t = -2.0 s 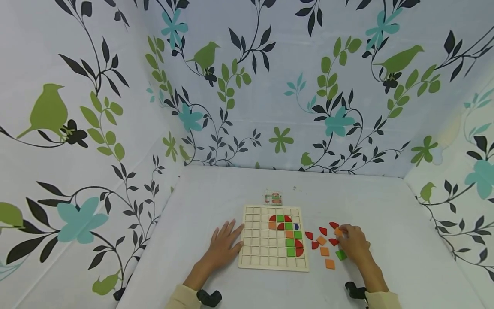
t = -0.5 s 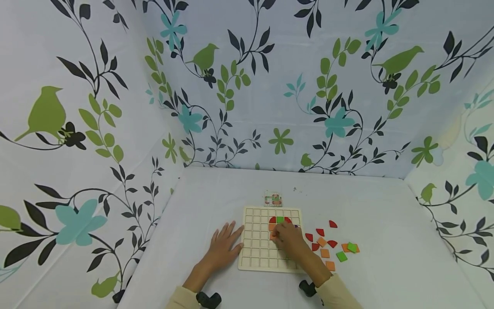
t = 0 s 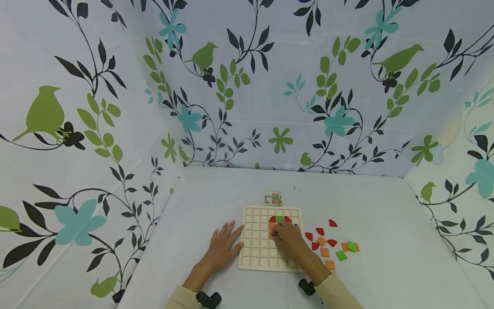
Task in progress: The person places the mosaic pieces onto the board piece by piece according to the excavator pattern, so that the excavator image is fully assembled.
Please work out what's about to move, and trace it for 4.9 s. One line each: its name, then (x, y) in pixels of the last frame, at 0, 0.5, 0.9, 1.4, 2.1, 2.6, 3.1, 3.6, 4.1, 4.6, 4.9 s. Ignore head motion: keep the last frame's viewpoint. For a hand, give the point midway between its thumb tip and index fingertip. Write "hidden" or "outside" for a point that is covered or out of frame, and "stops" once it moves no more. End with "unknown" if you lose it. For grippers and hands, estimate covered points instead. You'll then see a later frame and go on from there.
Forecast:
orange square tile: (321, 241) (321, 241) hidden hidden (321, 240) (324, 238) (325, 235) (319, 225) (284, 233) stops
right hand: (268, 236) (273, 235) (305, 226) (315, 228) (318, 237) (319, 237) (319, 234) (313, 223) (278, 232) (274, 237) (274, 237)

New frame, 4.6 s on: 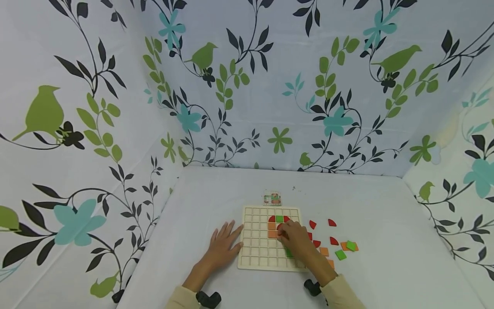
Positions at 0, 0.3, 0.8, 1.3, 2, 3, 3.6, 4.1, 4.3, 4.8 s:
green square tile: (351, 245) (351, 245) (351, 245) (351, 245) hidden (350, 242) (350, 238) (345, 234) (338, 232) (301, 236)
right hand: (273, 237) (274, 237) (281, 234) (314, 231) (347, 241) (344, 243) (345, 238) (339, 234) (332, 232) (295, 236)

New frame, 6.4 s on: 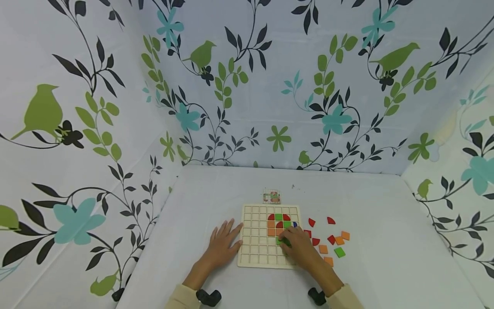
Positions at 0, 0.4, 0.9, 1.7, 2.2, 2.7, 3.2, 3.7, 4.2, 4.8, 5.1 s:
red quarter-circle tile: (312, 222) (312, 222) (312, 222) (313, 221) (314, 222) (307, 221) (276, 237) (270, 241) stops
right hand: (275, 243) (281, 240) (319, 227) (305, 222) (307, 223) (300, 221) (270, 237) (266, 242) (265, 243) (275, 240) (302, 229)

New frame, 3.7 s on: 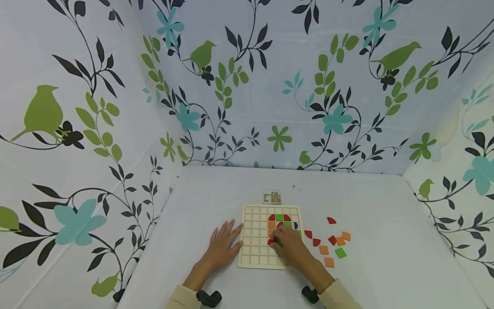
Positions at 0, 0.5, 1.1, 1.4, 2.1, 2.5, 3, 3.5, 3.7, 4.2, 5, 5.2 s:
orange square tile: (347, 236) (347, 236) (347, 236) (347, 236) (347, 236) (346, 233) (340, 229) (322, 225) (303, 232) (282, 252) stops
right hand: (266, 242) (266, 243) (276, 240) (303, 230) (343, 236) (342, 233) (334, 228) (317, 224) (298, 230) (275, 252) (274, 252) (280, 246)

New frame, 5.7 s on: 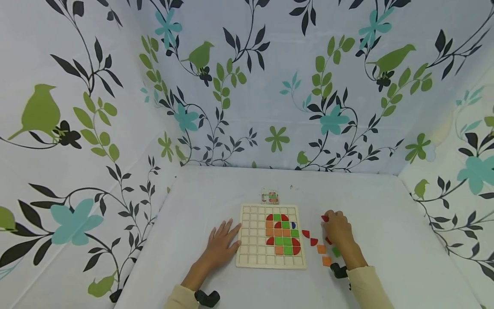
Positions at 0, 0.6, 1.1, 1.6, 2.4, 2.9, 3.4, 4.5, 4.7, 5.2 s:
red quarter-circle tile: (325, 218) (323, 219) (325, 220) (316, 223) (268, 246) (269, 247) stops
right hand: (319, 220) (318, 222) (319, 220) (310, 224) (263, 249) (264, 251) (263, 251) (295, 236) (323, 234) (332, 236)

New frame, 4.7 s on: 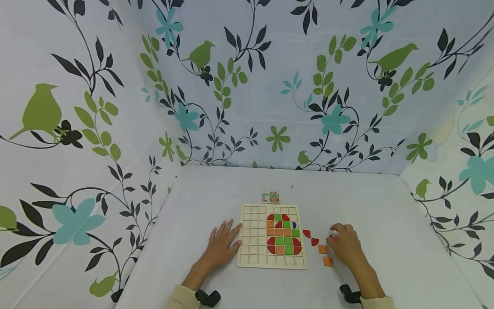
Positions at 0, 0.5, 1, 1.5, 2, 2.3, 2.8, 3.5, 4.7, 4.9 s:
orange square tile: (338, 239) (337, 236) (332, 227) (313, 214) (271, 214) (262, 221) stops
right hand: (324, 234) (333, 236) (327, 226) (308, 213) (266, 214) (257, 221) (256, 224) (266, 224) (336, 247) (334, 245)

